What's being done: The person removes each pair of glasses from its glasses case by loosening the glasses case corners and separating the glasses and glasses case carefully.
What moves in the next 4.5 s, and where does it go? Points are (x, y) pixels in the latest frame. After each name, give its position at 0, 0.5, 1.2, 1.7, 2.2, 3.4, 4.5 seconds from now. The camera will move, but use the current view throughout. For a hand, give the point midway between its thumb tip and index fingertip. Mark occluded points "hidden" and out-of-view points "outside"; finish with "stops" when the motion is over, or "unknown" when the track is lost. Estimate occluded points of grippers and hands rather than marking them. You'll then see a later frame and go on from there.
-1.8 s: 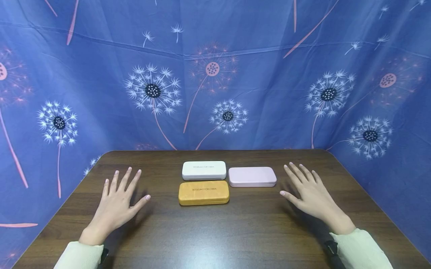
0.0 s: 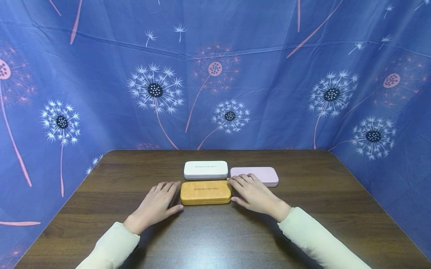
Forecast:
orange glasses case: (206, 193) (206, 192) (205, 192) (206, 192) (208, 197) (212, 206) (212, 206)
left hand: (183, 196) (189, 195) (190, 194) (189, 194) (191, 199) (195, 208) (195, 208)
right hand: (234, 190) (226, 192) (225, 193) (226, 193) (229, 198) (233, 208) (232, 207)

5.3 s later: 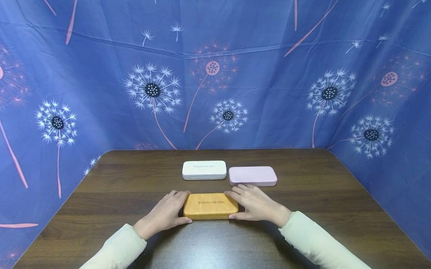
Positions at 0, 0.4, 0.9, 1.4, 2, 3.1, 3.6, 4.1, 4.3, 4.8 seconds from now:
right hand: (231, 207) (231, 207) (231, 206) (231, 203) (231, 201) (232, 189) (236, 185) (234, 183) (231, 187) (224, 196)

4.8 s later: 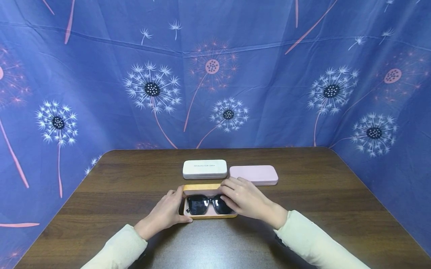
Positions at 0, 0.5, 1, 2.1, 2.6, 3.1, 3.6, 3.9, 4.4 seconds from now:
right hand: (224, 196) (219, 204) (217, 209) (217, 205) stops

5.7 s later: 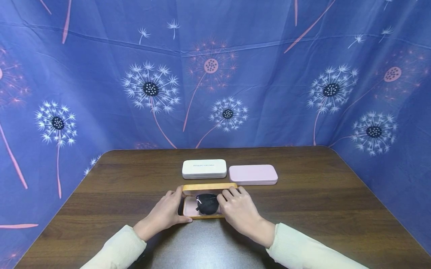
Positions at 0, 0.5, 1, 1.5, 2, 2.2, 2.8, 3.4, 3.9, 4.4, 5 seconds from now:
black sunglasses: (218, 203) (233, 202) (249, 200) (263, 198) (266, 195) stops
right hand: (226, 204) (242, 203) (260, 198) (274, 195) (275, 192) (275, 192) (275, 192) (274, 192) (268, 186) (250, 185) (235, 186)

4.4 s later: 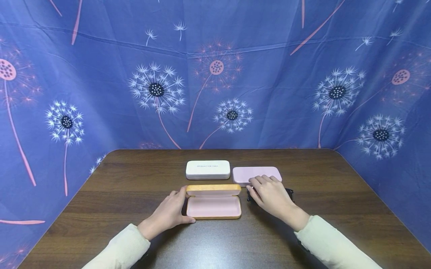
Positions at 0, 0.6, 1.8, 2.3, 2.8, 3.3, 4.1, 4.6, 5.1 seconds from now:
right hand: (253, 186) (238, 187) (231, 188) (231, 190) (230, 192) (230, 195) (231, 201) (231, 206) (231, 210)

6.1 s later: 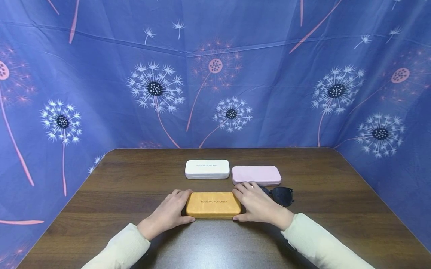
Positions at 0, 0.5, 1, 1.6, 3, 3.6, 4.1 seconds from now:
orange glasses case: (213, 205) (210, 204) (197, 200) (174, 198) (149, 199) (152, 199) (152, 199)
left hand: (196, 208) (192, 206) (180, 203) (157, 202) (130, 205) (134, 201) (152, 193)
right hand: (237, 207) (234, 206) (221, 202) (198, 199) (171, 201) (179, 195) (196, 183)

